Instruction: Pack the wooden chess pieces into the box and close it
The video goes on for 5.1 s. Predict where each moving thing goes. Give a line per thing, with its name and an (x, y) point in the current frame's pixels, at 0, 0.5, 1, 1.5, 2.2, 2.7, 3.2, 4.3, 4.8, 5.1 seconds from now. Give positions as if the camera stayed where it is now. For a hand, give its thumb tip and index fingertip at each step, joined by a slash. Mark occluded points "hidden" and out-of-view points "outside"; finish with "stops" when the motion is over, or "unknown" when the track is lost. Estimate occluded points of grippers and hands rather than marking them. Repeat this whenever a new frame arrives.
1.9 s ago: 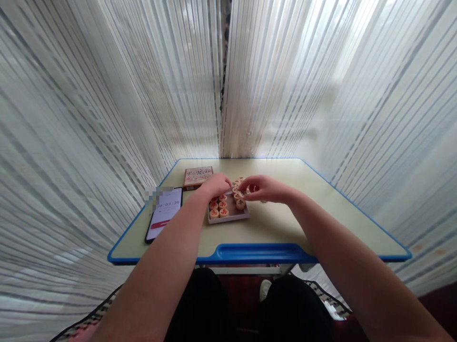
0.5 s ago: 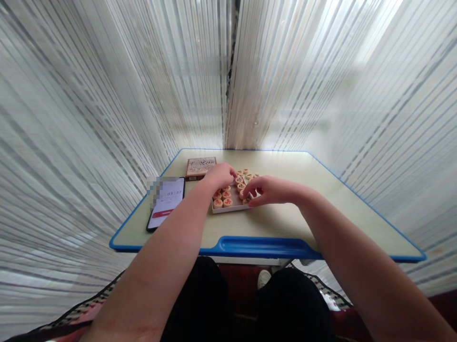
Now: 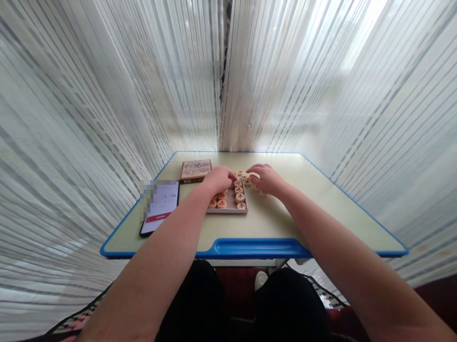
round wooden chess piece: hidden (250, 178) (251, 176) (244, 168) (244, 166) (243, 169) (243, 166) (244, 202) stops
left hand: (230, 182)/(236, 180) (231, 182)/(236, 180) (232, 177)/(235, 175) (245, 174)/(243, 167) (246, 171)/(245, 166) (247, 171)/(244, 167) (246, 172)/(246, 164) (239, 172)/(237, 167) (241, 174)/(239, 174) (235, 172)/(236, 173)
right hand: (250, 175)/(245, 173) (249, 177)/(246, 176) (249, 176)/(248, 172) (246, 168)/(248, 164) (245, 172)/(244, 164) (245, 172)/(242, 165) (246, 170)/(244, 164) (249, 207)/(243, 202) stops

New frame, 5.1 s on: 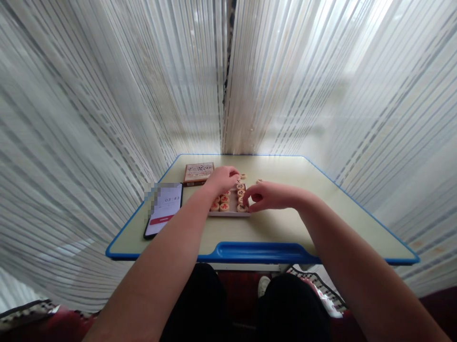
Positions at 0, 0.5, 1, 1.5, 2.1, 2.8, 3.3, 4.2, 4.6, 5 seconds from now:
round wooden chess piece: hidden hidden hidden hidden hidden hidden hidden hidden (259, 191) (253, 178)
left hand: (238, 176)/(239, 176) (232, 175)/(237, 174) (232, 175)/(235, 174) (233, 176)/(236, 175) (238, 184)/(238, 177) (239, 204)/(244, 180) (237, 184)/(238, 176) (232, 183)/(236, 182) (234, 184)/(237, 182) (239, 187)/(242, 186)
right hand: (251, 210)/(246, 207) (249, 212)/(240, 209) (250, 212)/(239, 207) (249, 213)/(239, 206) (253, 195)/(246, 196) (254, 197)/(247, 199) (269, 177)/(264, 178) (260, 184)/(269, 190) (261, 191)/(268, 192) (254, 179)/(255, 176)

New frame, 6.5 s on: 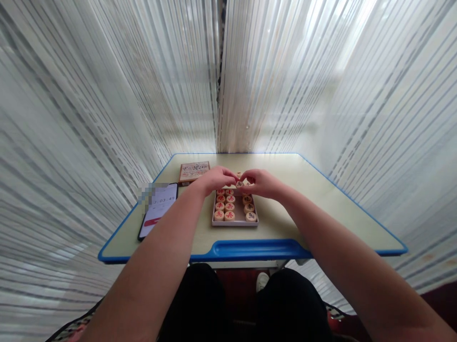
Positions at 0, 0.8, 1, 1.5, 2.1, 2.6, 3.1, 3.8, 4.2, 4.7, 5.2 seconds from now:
round wooden chess piece: (239, 182) (239, 182) (240, 181) (237, 191) (238, 192) stops
left hand: (236, 182)/(240, 181) (241, 189)/(242, 183) (240, 188)/(239, 182) (241, 196)/(238, 190) (238, 194)/(239, 191) (235, 192)/(236, 191) (230, 186)/(232, 188) (230, 183)/(230, 187) (227, 178)/(230, 175) (234, 182)/(234, 181) (235, 181)/(234, 182)
right hand: (240, 188)/(240, 183) (238, 186)/(240, 182) (240, 186)/(242, 184) (243, 192)/(241, 191) (240, 193)/(238, 191) (242, 194)/(237, 193) (239, 195)/(236, 195) (238, 196)/(231, 195) (255, 176)/(251, 175) (259, 179)/(255, 178) (257, 180)/(252, 177)

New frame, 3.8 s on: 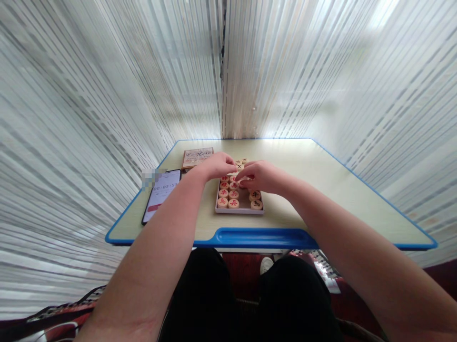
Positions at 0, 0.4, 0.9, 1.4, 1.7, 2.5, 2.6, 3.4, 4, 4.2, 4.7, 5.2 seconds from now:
round wooden chess piece: hidden hidden hidden hidden hidden hidden (258, 172) (249, 170) (249, 166) (252, 160) (247, 154) (246, 160)
left hand: (235, 170)/(235, 174) (231, 165)/(235, 162) (239, 169)/(240, 168) (240, 168)/(239, 169) (244, 160)/(240, 172) (242, 151)/(239, 169) (241, 151)/(240, 170) (239, 148)/(243, 168) (240, 150)/(243, 170) (243, 152)/(242, 168) (248, 150)/(245, 155) (244, 155)/(244, 160)
right hand: (243, 183)/(235, 182) (262, 162)/(257, 162) (267, 167)/(262, 165) (264, 167)/(259, 164) (263, 169)/(256, 165) (265, 167)/(266, 169) (262, 170)/(265, 171) (252, 167)/(250, 169) (250, 170)/(247, 166) (251, 162)/(249, 159) (246, 157)/(252, 156) (245, 164)/(247, 159)

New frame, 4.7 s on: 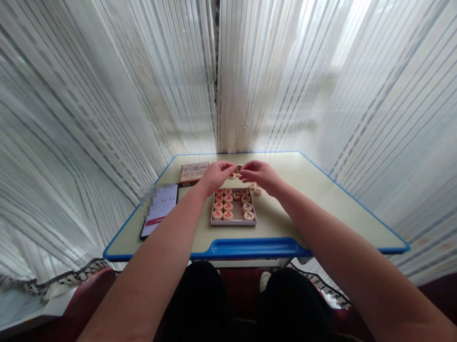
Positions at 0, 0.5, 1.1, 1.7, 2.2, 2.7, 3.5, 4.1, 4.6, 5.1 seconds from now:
round wooden chess piece: (239, 168) (239, 174) (236, 192) stops
left hand: (240, 165)/(238, 169) (237, 169)/(237, 174) (235, 182)/(235, 186) (233, 182)/(234, 186) (233, 184)/(234, 187) (234, 184)/(235, 187) (237, 185)/(238, 189) (236, 180)/(236, 186) (231, 173)/(235, 176) (232, 172)/(235, 178)
right hand: (238, 172)/(244, 170) (238, 177)/(240, 173) (236, 196)/(236, 190) (236, 194)/(235, 188) (242, 198)/(242, 195) (242, 184)/(244, 184) (251, 179)/(252, 175) (262, 176)/(255, 172) (257, 185)/(256, 182) (256, 182)/(256, 180)

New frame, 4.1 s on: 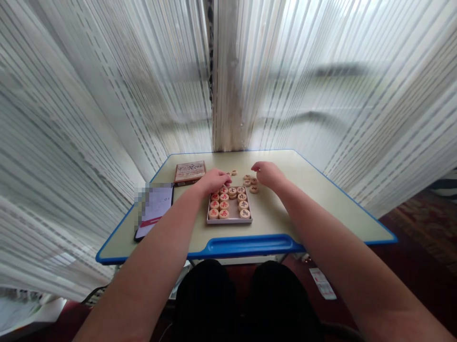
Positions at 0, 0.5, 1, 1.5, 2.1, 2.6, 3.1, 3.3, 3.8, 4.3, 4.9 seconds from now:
round wooden chess piece: (253, 189) (253, 189) (253, 189) (253, 189) (254, 188) (255, 189) (255, 188) (243, 181) (233, 199) stops
left hand: (231, 179)/(232, 184) (227, 172)/(231, 174) (228, 171)/(231, 177) (230, 172)/(230, 180) stops
right hand: (257, 174)/(251, 170) (253, 183)/(252, 180) (252, 180)/(252, 178) (253, 182)/(253, 181) (253, 189)/(255, 185) (258, 194)/(250, 188) (253, 192)/(255, 188) (245, 184)/(244, 180) (234, 201)/(232, 194) (234, 200)/(231, 196) (235, 201)/(239, 204)

